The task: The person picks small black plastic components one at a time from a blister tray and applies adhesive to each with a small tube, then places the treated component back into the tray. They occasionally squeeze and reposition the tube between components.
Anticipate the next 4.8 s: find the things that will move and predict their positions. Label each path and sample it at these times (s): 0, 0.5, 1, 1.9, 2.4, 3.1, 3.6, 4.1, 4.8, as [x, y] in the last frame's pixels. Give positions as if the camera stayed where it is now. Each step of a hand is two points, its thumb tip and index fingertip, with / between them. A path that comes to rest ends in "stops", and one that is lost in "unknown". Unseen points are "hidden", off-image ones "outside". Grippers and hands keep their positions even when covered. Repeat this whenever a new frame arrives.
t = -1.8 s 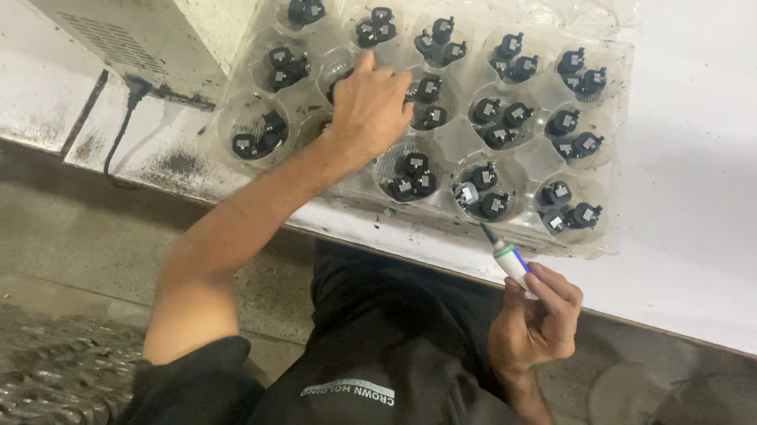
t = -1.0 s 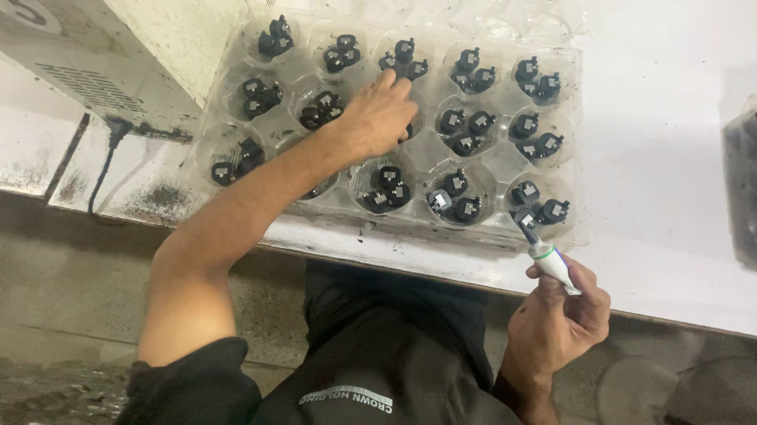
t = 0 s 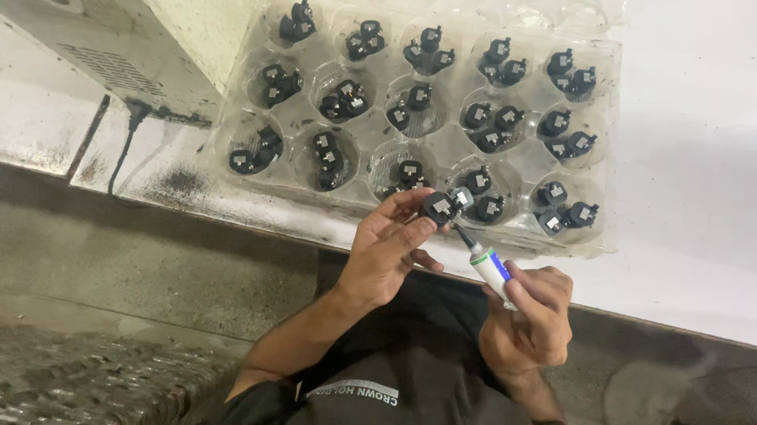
white adhesive tube: [490, 267] [479, 265] [489, 269] [480, 269] [506, 257] [541, 250] [529, 254] [480, 267] [481, 271]
small black plastic component: [439, 208] [436, 212] [438, 228] [434, 233] [427, 122] stops
small black plastic component: [410, 171] [410, 171] [410, 171] [410, 171] [410, 171] [405, 168] [491, 288] [438, 219] [444, 234]
left hand: [424, 229]/[428, 196] [421, 231]/[429, 196] [425, 235]/[430, 228] [417, 234]/[426, 236] [428, 132]/[424, 116] [426, 179]/[412, 168] [476, 298]/[483, 271] [426, 237]/[435, 200] [428, 239]/[440, 221]
right hand: [488, 278]/[514, 280] [479, 276]/[499, 277] [485, 277]/[507, 283] [482, 281]/[497, 285] [510, 272]/[527, 266] [548, 274]/[565, 257] [532, 273]/[552, 268] [478, 281]/[498, 279] [481, 284]/[496, 286]

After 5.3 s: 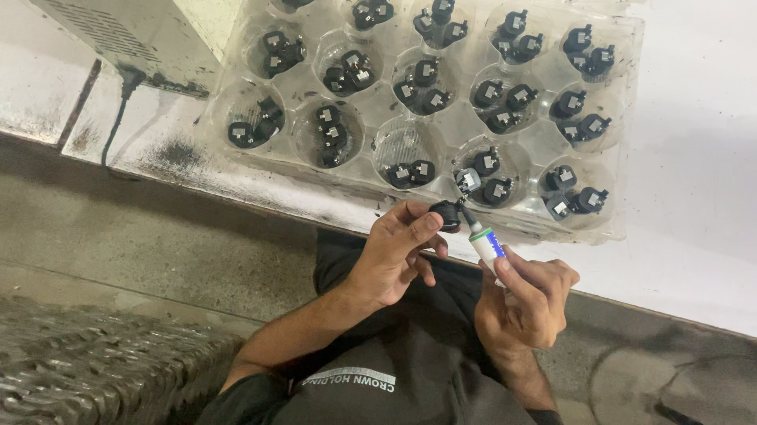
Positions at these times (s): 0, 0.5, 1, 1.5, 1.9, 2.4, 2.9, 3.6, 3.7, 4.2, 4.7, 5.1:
white adhesive tube: [487, 246] [485, 252] [519, 246] [584, 246] [567, 260] [518, 253] [477, 260] [482, 260] [490, 262] [481, 256] [478, 262] [486, 250]
small black plastic component: [445, 215] [442, 216] [411, 142] stops
small black plastic component: [422, 171] [422, 171] [422, 171] [425, 175] [427, 178] [489, 285] [437, 208] [440, 220] [442, 224] [440, 227] [436, 227] [414, 168]
left hand: [430, 218]/[433, 217] [427, 216]/[434, 219] [418, 152]/[414, 146] [419, 186]/[420, 161] [433, 195]/[430, 177] [473, 301]/[482, 269] [421, 227]/[432, 189] [424, 230]/[438, 207] [424, 229]/[432, 217] [422, 228]/[427, 227] [416, 221]/[424, 229] [420, 185]/[414, 159]
right hand: [484, 259]/[502, 263] [484, 267]/[499, 267] [520, 260]/[539, 258] [594, 263]/[607, 247] [569, 277]/[588, 267] [517, 268]/[535, 268] [475, 273]/[490, 272] [480, 273]/[494, 276] [486, 272]/[501, 277] [478, 271]/[492, 274] [475, 274]/[486, 277] [488, 264]/[502, 263]

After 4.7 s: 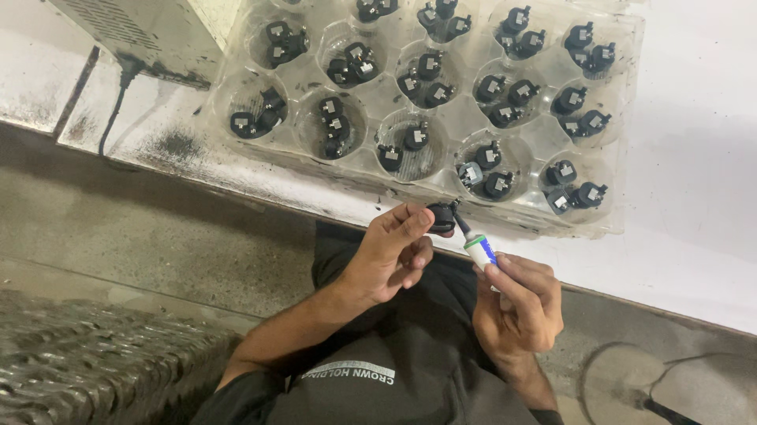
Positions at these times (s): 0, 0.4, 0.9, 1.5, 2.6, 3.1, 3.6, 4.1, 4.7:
white adhesive tube: [481, 251] [489, 241] [553, 233] [525, 239] [468, 241] [481, 244] [475, 239] [473, 240] [504, 232]
small black plastic component: [440, 217] [419, 159] stops
small black plastic component: [389, 157] [391, 156] [393, 156] [460, 285] [425, 194] [434, 209] [433, 210] [432, 211] [387, 149]
left hand: [421, 211]/[427, 220] [424, 177]/[418, 150] [401, 168]/[392, 146] [482, 308]/[489, 280] [413, 210]/[420, 178] [418, 210]/[426, 209] [419, 213]/[423, 213] [416, 212]/[423, 211] [394, 162]/[388, 142]
right hand: [478, 264]/[490, 266] [490, 255]/[505, 253] [560, 252]/[571, 238] [527, 255]/[548, 251] [469, 256]/[485, 257] [484, 259]/[497, 260] [476, 254]/[488, 256] [475, 255]/[488, 258] [503, 245]/[521, 240]

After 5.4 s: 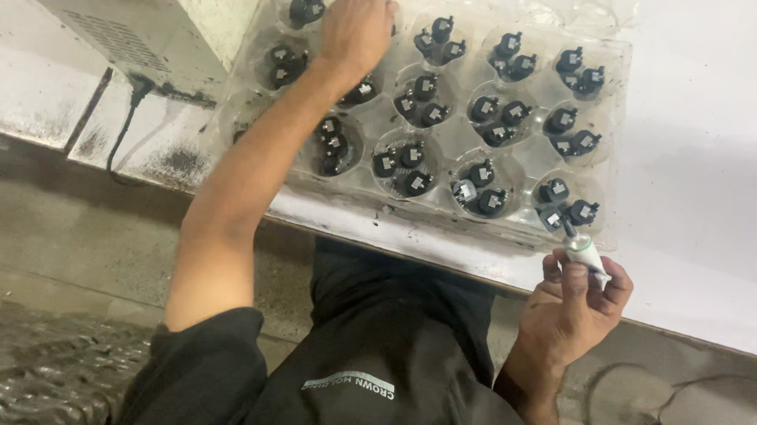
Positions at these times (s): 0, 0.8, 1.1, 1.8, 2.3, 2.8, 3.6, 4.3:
white adhesive tube: [583, 253] [548, 267] [542, 254] [488, 257] [486, 263] [493, 262] [487, 266] [511, 260]
small black plastic component: [386, 19] [507, 259] [508, 289] [449, 207] [446, 209] [451, 227] [446, 228] [376, 16]
left hand: [397, 3]/[383, 8] [511, 274]/[514, 250] [490, 298]/[503, 267] [435, 225]/[444, 188] [431, 229]/[442, 198] [437, 232]/[438, 227] [428, 225]/[432, 233] [374, 12]/[371, 9]
right hand: [581, 266]/[599, 262] [540, 272]/[563, 287] [540, 269]/[562, 272] [489, 269]/[506, 272] [491, 277]/[504, 281] [496, 273]/[509, 276] [492, 282]/[502, 282] [511, 274]/[530, 273]

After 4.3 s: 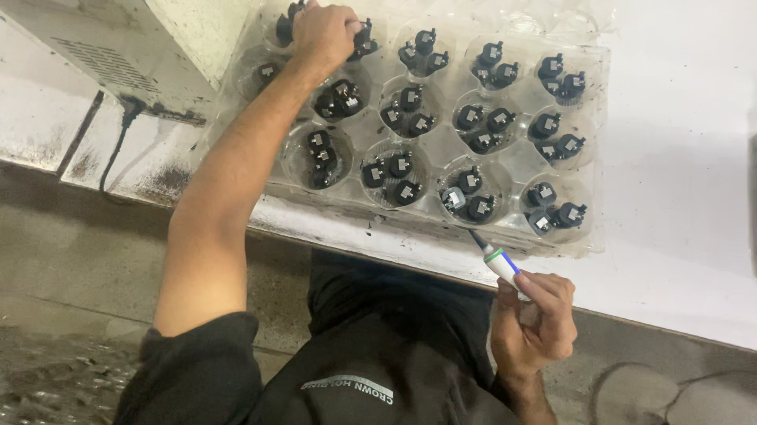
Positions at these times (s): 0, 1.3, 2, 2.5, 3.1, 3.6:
white adhesive tube: [502, 264] [493, 247] [457, 265] [473, 269] [462, 266] [462, 262]
small black plastic component: hidden [464, 267] [419, 217] [426, 234] [422, 233] [404, 198]
left hand: [358, 27]/[355, 24] [449, 280]/[454, 253] [412, 235]/[416, 199] [414, 239]/[419, 227] [411, 235]/[414, 231] [393, 203]/[399, 197]
right hand: [502, 279]/[520, 277] [491, 264]/[508, 262] [461, 279]/[471, 280] [473, 281]/[483, 284] [465, 279]/[472, 282] [466, 277]/[473, 274]

